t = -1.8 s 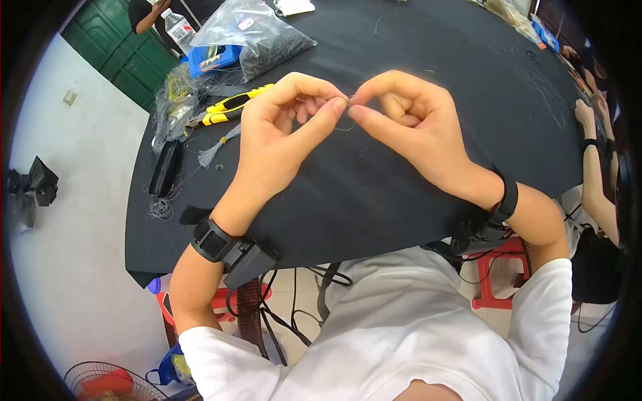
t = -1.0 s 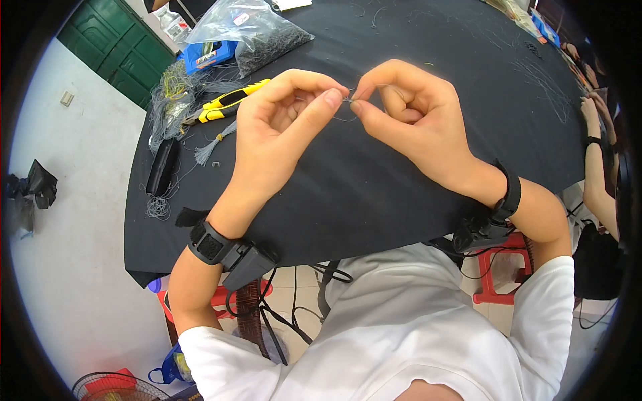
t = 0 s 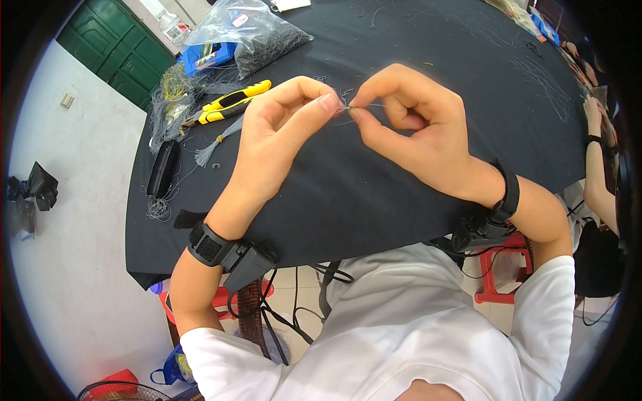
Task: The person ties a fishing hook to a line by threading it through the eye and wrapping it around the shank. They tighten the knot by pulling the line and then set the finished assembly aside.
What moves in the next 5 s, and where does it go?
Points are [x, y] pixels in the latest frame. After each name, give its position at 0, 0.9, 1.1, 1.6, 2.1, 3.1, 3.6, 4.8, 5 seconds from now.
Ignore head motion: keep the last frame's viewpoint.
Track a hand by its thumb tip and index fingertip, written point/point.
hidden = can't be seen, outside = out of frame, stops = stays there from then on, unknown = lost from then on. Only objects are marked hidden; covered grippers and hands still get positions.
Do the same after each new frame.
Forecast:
thin gray fishing line: [347, 107] [345, 107] [346, 108] [347, 109] [352, 105] [350, 114] [347, 112] [328, 107] [321, 85]
small dark fishing hook: [345, 107] [344, 107] [344, 108] [345, 107] [346, 106] [348, 111] [343, 107] [311, 86] [290, 75]
left hand: [328, 99]/[338, 105] [333, 114]/[331, 90] [332, 123]/[336, 96] [327, 118]/[331, 101] [330, 119]/[332, 104] [337, 125]/[336, 110] [335, 120]/[334, 106] [305, 98]/[300, 85] [286, 83]/[283, 75]
right hand: [363, 120]/[362, 107] [362, 120]/[362, 107] [360, 117]/[364, 106] [360, 119]/[364, 108] [362, 112]/[363, 105] [358, 109]/[359, 100] [356, 114]/[357, 105] [351, 137]/[353, 133] [362, 113]/[359, 110]

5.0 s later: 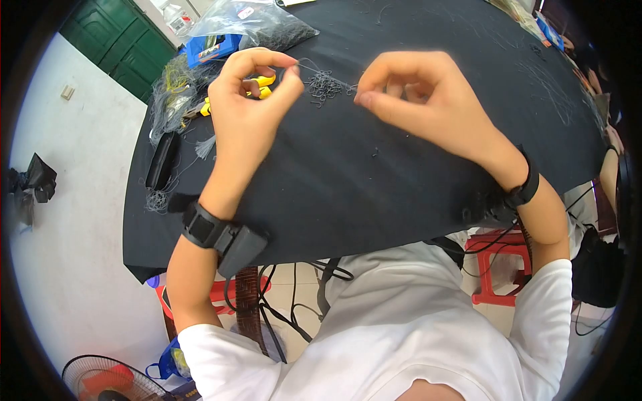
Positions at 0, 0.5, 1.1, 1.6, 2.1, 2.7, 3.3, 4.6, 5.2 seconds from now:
thin gray fishing line: [329, 76] [333, 100] [359, 123] [349, 99] [336, 65] [356, 105] stops
small dark fishing hook: [298, 65] [318, 93] [348, 116] [335, 86] [311, 65] [347, 93] [350, 95] [352, 104] [347, 101]
small dark fishing hook: [375, 152] [354, 115] [353, 123] [375, 122] [397, 123] stops
left hand: [293, 74]/[291, 65] [310, 96]/[310, 90] [344, 123]/[345, 117] [326, 95]/[327, 82] [304, 80]/[298, 61] [332, 102]/[335, 85] [328, 105]/[336, 89] [344, 98]/[352, 105] [339, 101]/[343, 100]
right hand: [372, 105]/[368, 102] [376, 72]/[359, 69] [365, 90]/[352, 85] [364, 104]/[345, 98] [388, 75]/[370, 83] [363, 92]/[350, 95] [361, 98]/[355, 98] [370, 112]/[371, 103] [375, 79]/[360, 80]

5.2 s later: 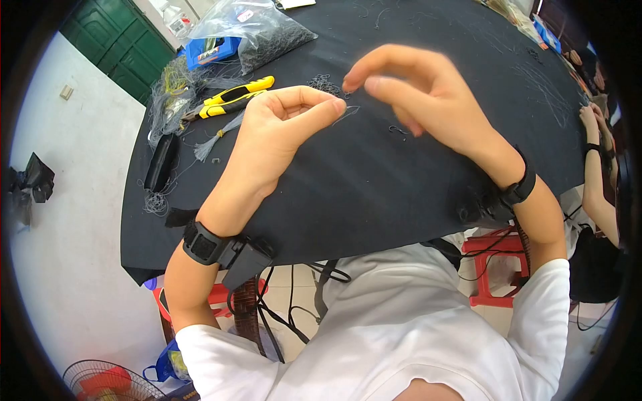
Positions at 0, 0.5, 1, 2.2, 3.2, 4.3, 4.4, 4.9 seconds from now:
small dark fishing hook: [346, 106] [349, 111] [352, 113] [350, 114] [355, 116] [349, 113] [346, 111] [354, 115]
left hand: [338, 107]/[342, 105] [343, 111]/[343, 109] [346, 116]/[347, 114] [344, 113]/[348, 115] [345, 117]/[352, 117] [342, 112]/[348, 117] [338, 109]/[346, 116] [345, 115]/[354, 117]
right hand: [374, 85]/[359, 86] [365, 113]/[369, 108] [365, 110]/[359, 107] [370, 111]/[370, 111] [372, 121]/[373, 115] [380, 124]/[395, 126] [382, 117]/[402, 133] [372, 117]/[392, 115]

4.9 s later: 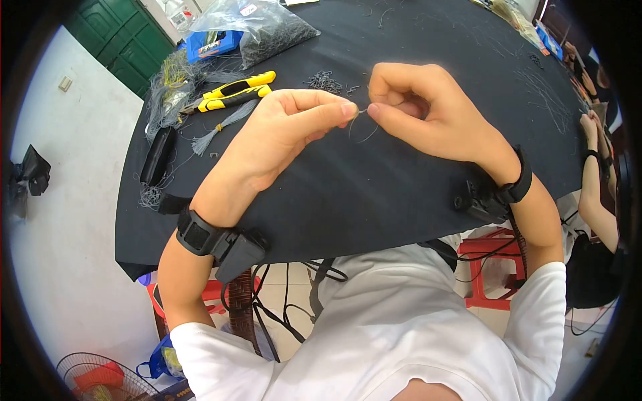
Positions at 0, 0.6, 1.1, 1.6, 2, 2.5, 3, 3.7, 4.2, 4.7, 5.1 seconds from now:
thin gray fishing line: [363, 113] [364, 121] [371, 98] [359, 80] [355, 89] [355, 89] [359, 88] [368, 71] [348, 87] [356, 91] [356, 95]
small dark fishing hook: [358, 111] [361, 111] [355, 101] [344, 93] [346, 93] [347, 93] [346, 93] [346, 89] [346, 86] [349, 90] [353, 93]
left hand: [350, 110]/[358, 113] [354, 110]/[360, 116] [346, 100]/[356, 107] [338, 94]/[343, 95] stops
right hand: [377, 114]/[397, 112] [376, 119]/[420, 109] [376, 81]/[392, 98] [417, 34]/[400, 47] [384, 91]/[363, 78] [370, 93]/[372, 106] [378, 83]/[392, 112] [403, 53]/[426, 76] [385, 82]/[361, 65] [378, 96]/[374, 85] [376, 99]/[375, 91]

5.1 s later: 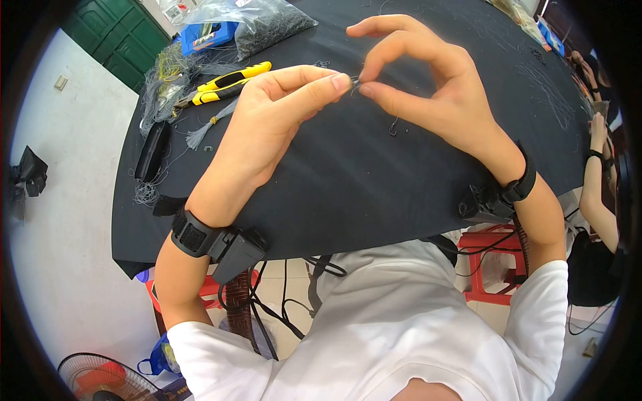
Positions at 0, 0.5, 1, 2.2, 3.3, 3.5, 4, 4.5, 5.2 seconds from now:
thin gray fishing line: [356, 84] [356, 91] [359, 88] [364, 91] [359, 78] [359, 79] [370, 81] [377, 85] [377, 82]
left hand: [340, 84]/[350, 82] [343, 85]/[352, 87] [343, 85]/[352, 85] [348, 96]/[357, 92] [332, 77]/[344, 80] [338, 80]/[348, 79] [345, 84]/[352, 84] [347, 90]/[356, 88] [340, 85]/[352, 85]
right hand: [378, 89]/[376, 80] [377, 90]/[373, 82] [376, 92]/[377, 79] [368, 86]/[359, 81] [373, 92]/[370, 75] [374, 92]/[373, 77] [374, 93]/[370, 80] [379, 97]/[373, 84] [381, 94]/[372, 77]

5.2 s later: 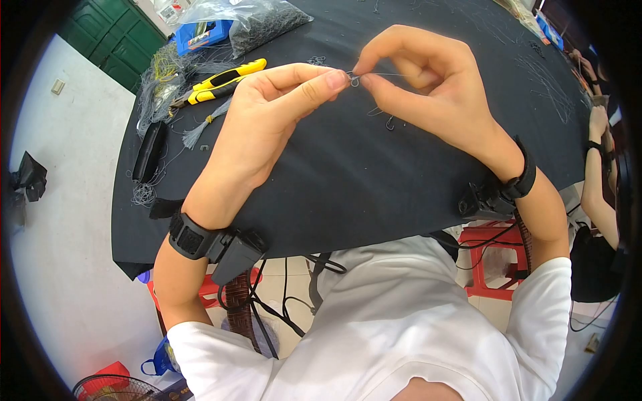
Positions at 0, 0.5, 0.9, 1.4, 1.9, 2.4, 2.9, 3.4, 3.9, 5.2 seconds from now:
thin gray fishing line: [371, 75] [370, 78] [359, 106] [356, 82] [356, 84] [358, 82] [358, 85] [373, 86] [373, 87] [355, 75]
left hand: [333, 79]/[346, 80] [338, 82]/[351, 84] [330, 79]/[343, 79] [334, 82]/[346, 82] [336, 84]/[349, 83] [337, 82]/[349, 82] [340, 85]/[349, 83] [339, 86]/[348, 84] [340, 87]/[350, 85] [342, 92]/[349, 80]
right hand: [376, 87]/[366, 71] [376, 89]/[371, 78] [385, 86]/[361, 52] [366, 92]/[359, 73] [366, 94]/[358, 80] [368, 92]/[366, 78] [369, 98]/[370, 87] [370, 102]/[372, 82] [369, 98]/[371, 82] [368, 91]/[380, 85]

